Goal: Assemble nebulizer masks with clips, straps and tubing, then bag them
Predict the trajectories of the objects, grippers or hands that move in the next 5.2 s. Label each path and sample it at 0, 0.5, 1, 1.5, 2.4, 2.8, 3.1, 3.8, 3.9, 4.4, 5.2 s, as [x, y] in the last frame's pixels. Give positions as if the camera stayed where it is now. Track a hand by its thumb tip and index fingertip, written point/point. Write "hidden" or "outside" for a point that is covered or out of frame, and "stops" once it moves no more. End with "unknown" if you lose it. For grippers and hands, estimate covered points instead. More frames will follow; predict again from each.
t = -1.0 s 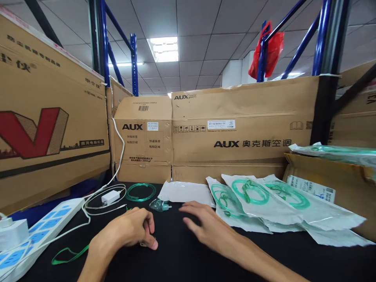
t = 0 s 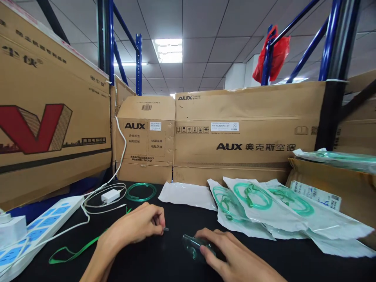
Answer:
clear green nebulizer mask: [195, 248] [194, 247] [204, 246] [209, 244] [212, 231] [214, 228] [215, 221] [213, 216] [214, 214] [215, 225] [213, 221]
metal nose clip: [166, 229] [174, 230] [185, 232] [200, 235] [200, 224] [200, 217] [201, 213] [203, 202] [204, 201] [210, 213] [211, 220]
left hand: [157, 231]/[161, 232] [182, 229]/[175, 228] [190, 226]/[197, 229] [193, 228]/[204, 235] [199, 232]/[206, 218] [198, 226]/[205, 214] [199, 211]/[207, 212] [203, 202]/[202, 220] [203, 202]/[203, 218] [210, 217]/[214, 220] [208, 221]/[213, 220]
right hand: [203, 246]/[195, 238] [201, 256]/[189, 232] [205, 246]/[194, 228] [206, 244]/[195, 230] [207, 231]/[197, 216] [210, 230]/[201, 212] [214, 229]/[205, 207] [216, 226]/[205, 207] [214, 226]/[205, 208] [215, 216]/[215, 212] [211, 222]/[211, 225]

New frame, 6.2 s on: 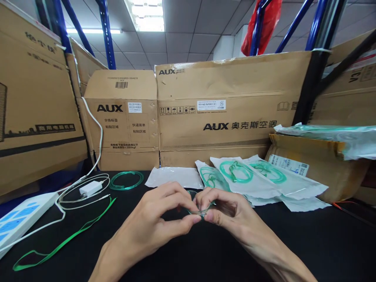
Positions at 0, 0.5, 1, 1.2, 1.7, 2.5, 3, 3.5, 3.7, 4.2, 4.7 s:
clear green nebulizer mask: [195, 204] [195, 206] [198, 209] [200, 214] [201, 209] [201, 213] [208, 211] [209, 213] [208, 215] [206, 213] [206, 211]
left hand: [195, 215]/[197, 215] [192, 218]/[199, 219] [191, 218]/[199, 221] [201, 229]/[200, 219] [198, 218]/[202, 224] [194, 219]/[201, 226] [191, 214]/[204, 208] [193, 222]/[205, 223] [195, 225]/[205, 226] [194, 229]/[202, 233] [197, 229]/[204, 234]
right hand: [200, 213]/[202, 215] [202, 212]/[202, 225] [199, 230]/[203, 227] [202, 228]/[206, 236] [206, 224]/[205, 234] [201, 224]/[204, 240] [210, 223]/[213, 227] [217, 227]/[204, 231] [211, 228]/[202, 238] [218, 225]/[203, 238] [220, 224]/[209, 241]

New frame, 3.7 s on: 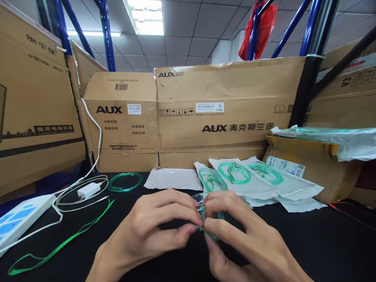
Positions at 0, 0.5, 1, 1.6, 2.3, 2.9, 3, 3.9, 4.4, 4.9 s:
clear green nebulizer mask: [207, 215] [205, 213] [205, 211] [205, 213] [201, 215] [201, 223] [200, 223] [196, 218] [194, 217] [200, 222]
left hand: [194, 225]/[204, 225] [193, 229]/[201, 233] [196, 229]/[203, 234] [197, 231]/[203, 233] [194, 227]/[201, 232] [191, 237]/[199, 242] [190, 237]/[198, 242] [194, 233]/[202, 233] [191, 231]/[192, 242] [199, 229]/[200, 224]
right hand: [210, 228]/[201, 238] [217, 225]/[202, 237] [218, 224]/[208, 241] [215, 228]/[206, 240] [207, 228]/[201, 237] [212, 243]/[200, 255] [212, 243]/[199, 257] [206, 226]/[202, 226] [201, 230]/[199, 234] [202, 236]/[209, 234]

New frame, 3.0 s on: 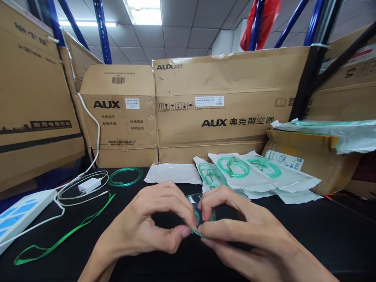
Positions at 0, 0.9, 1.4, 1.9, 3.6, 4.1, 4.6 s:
clear green nebulizer mask: [199, 213] [195, 209] [193, 208] [199, 213] hidden [215, 227] [207, 224]
green elastic strap: [69, 230] [69, 230] [69, 230] [69, 230] [69, 230] [82, 223] [132, 202]
left hand: [190, 227]/[197, 231] [193, 223]/[201, 223] [191, 222]/[191, 231] [198, 219]/[199, 214] [156, 193]/[153, 196] [139, 211]/[142, 215] [169, 221]/[170, 227]
right hand: [211, 231]/[198, 245] [205, 216]/[201, 216] [200, 221]/[199, 223] [201, 225]/[207, 223] unknown

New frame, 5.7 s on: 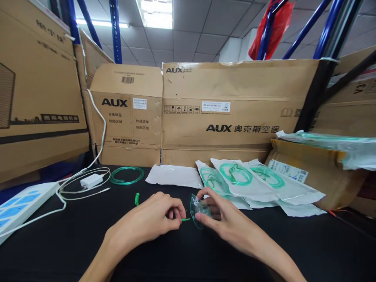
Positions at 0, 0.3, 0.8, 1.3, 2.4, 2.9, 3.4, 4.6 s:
clear green nebulizer mask: [200, 211] [200, 209] [197, 208] [192, 199] [196, 197] [189, 197] [194, 197] [201, 196]
green elastic strap: [137, 200] [137, 199] [138, 200] [180, 222] [190, 226] [192, 241] [187, 239] [177, 199]
left hand: [176, 221]/[185, 221] [184, 214]/[187, 215] [185, 214]/[189, 213] [193, 209]/[193, 210] [198, 200]/[197, 212] [191, 196]/[190, 210] [192, 206]/[187, 197] [197, 246]/[198, 249]
right hand: [196, 213]/[195, 201] [196, 212]/[191, 192] [194, 213]/[189, 194] [195, 206]/[193, 189] [207, 195]/[206, 203] [222, 185]/[223, 188] [193, 206]/[192, 191] [197, 203]/[202, 194]

